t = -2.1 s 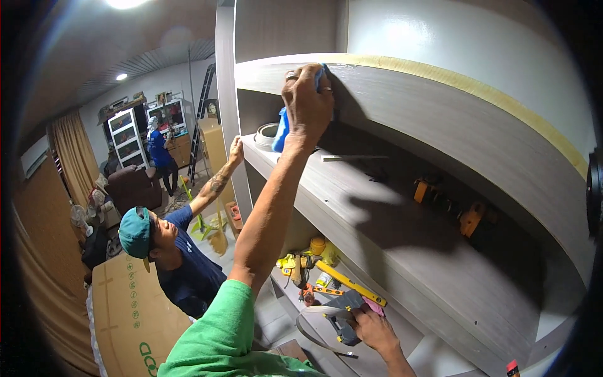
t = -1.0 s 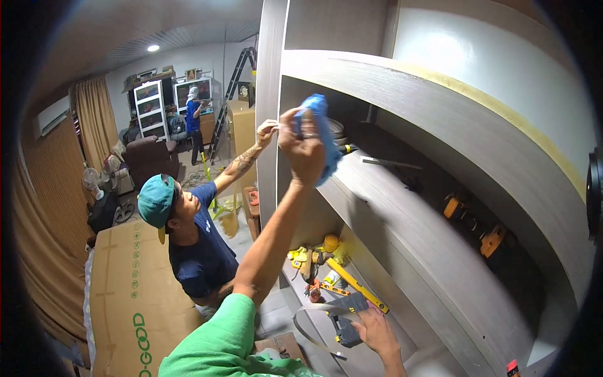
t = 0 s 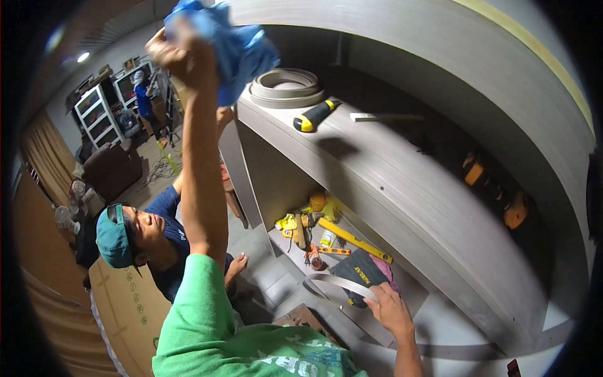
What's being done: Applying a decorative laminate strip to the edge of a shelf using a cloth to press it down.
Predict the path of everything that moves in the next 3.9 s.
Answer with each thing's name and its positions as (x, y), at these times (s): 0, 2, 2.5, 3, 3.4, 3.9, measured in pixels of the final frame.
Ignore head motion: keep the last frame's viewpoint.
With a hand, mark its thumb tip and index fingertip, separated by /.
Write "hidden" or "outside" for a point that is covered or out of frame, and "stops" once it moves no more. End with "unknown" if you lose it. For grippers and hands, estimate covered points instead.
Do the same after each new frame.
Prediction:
blue cloth: (234, 52) (385, 141) stops
long grey laminate strip: (316, 277) (234, 166) (226, 194) (214, 177) (203, 172) (211, 171)
left hand: (188, 19)/(177, 27) (250, 249)/(254, 242) (237, 267)/(257, 258) (259, 257)/(271, 244) (252, 264)/(252, 247) (254, 263)/(255, 247)

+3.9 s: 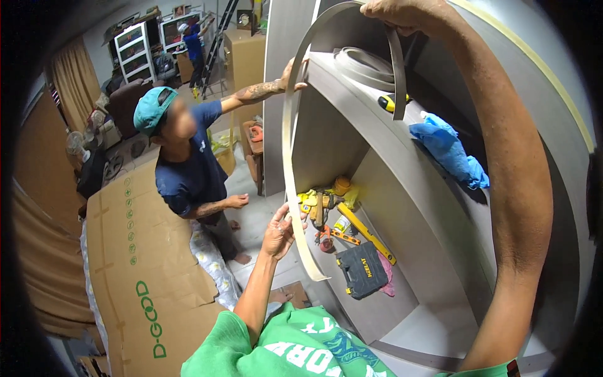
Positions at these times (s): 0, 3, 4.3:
long grey laminate strip: (288, 104) (584, 220) hidden
left hand: (283, 219)/(287, 203) (448, 93)/(472, 58) unknown

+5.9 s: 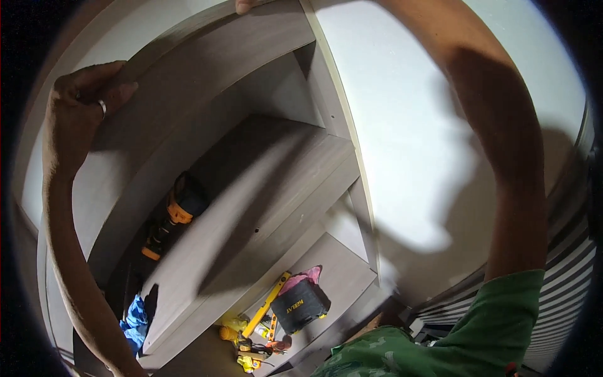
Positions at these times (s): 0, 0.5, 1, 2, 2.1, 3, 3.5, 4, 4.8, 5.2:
long grey laminate strip: (137, 64) (125, 67) (130, 63) (80, 125) (79, 126) (112, 91) (120, 83) (113, 88) stops
left hand: (125, 84)/(116, 66) (112, 95)/(106, 73) (117, 86)/(111, 67) (173, 31)/(164, 27) (174, 32)/(166, 27) (201, 16)/(206, 16) (217, 11)/(214, 5) (208, 10)/(212, 11) (194, 16)/(202, 17) (188, 22)/(198, 18)
right hand: (246, 6)/outside (241, 8)/outside (250, 5)/outside outside outside outside unknown

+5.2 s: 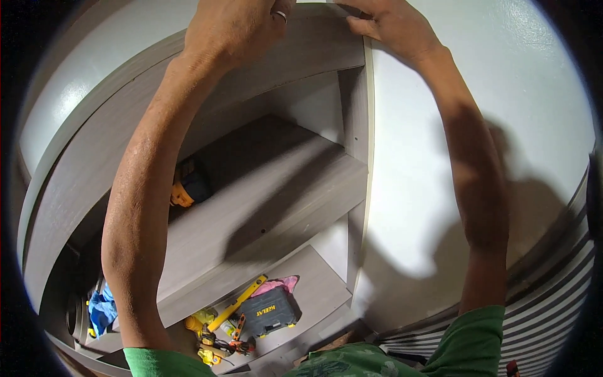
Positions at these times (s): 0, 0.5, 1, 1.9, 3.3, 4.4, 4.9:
long grey laminate strip: (165, 48) (162, 48) (153, 56) (143, 62) (75, 129) (42, 189) hidden
left hand: (267, 10)/(276, 10) (278, 3)/(273, 7) (118, 89)/(133, 46) (129, 87)/(129, 51) (44, 182)/(45, 155) (64, 148)/(56, 139) (37, 192)/(26, 179)
right hand: (354, 17)/(348, 4) (366, 20)/(346, 6) outside outside outside (186, 10)/outside (53, 133)/(80, 87)

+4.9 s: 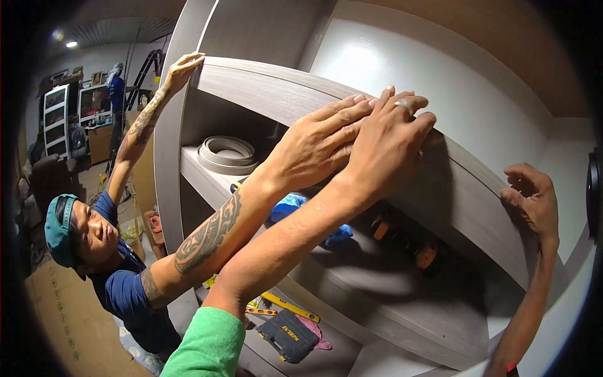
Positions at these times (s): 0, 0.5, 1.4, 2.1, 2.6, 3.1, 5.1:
long grey laminate strip: (363, 98) (328, 92) (304, 87) (331, 94) (321, 91) (303, 86) (523, 239)
left hand: (426, 141)/(435, 122) (387, 175)/(356, 111) (386, 192)/(353, 111) (336, 98)/(333, 83) (331, 99)/(324, 82) (321, 95)/(253, 65) unknown
right hand: (502, 191)/(508, 179) (394, 127)/(421, 125) (383, 126)/(416, 133) (402, 138)/(411, 119) (403, 137)/(412, 119) (412, 144)/(420, 126) (564, 296)/(582, 263)

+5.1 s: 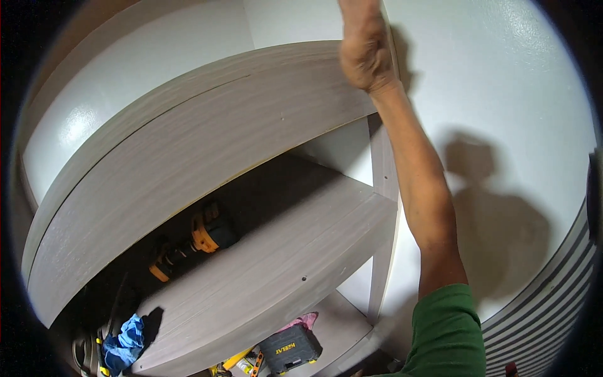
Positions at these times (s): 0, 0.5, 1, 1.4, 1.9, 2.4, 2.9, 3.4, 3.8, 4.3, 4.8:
long grey laminate strip: (160, 98) (157, 111) (155, 120) (39, 218) (71, 171) (113, 127) (116, 123) (145, 97) (179, 80) stops
right hand: (377, 11)/outside (479, 14)/outside outside (395, 36)/outside (334, 3)/(331, 3) (351, 37)/(358, 36) (348, 35)/(368, 35) (357, 35)/(367, 32) (356, 34)/(361, 29) (358, 34)/(370, 32) (358, 33)/(373, 33)

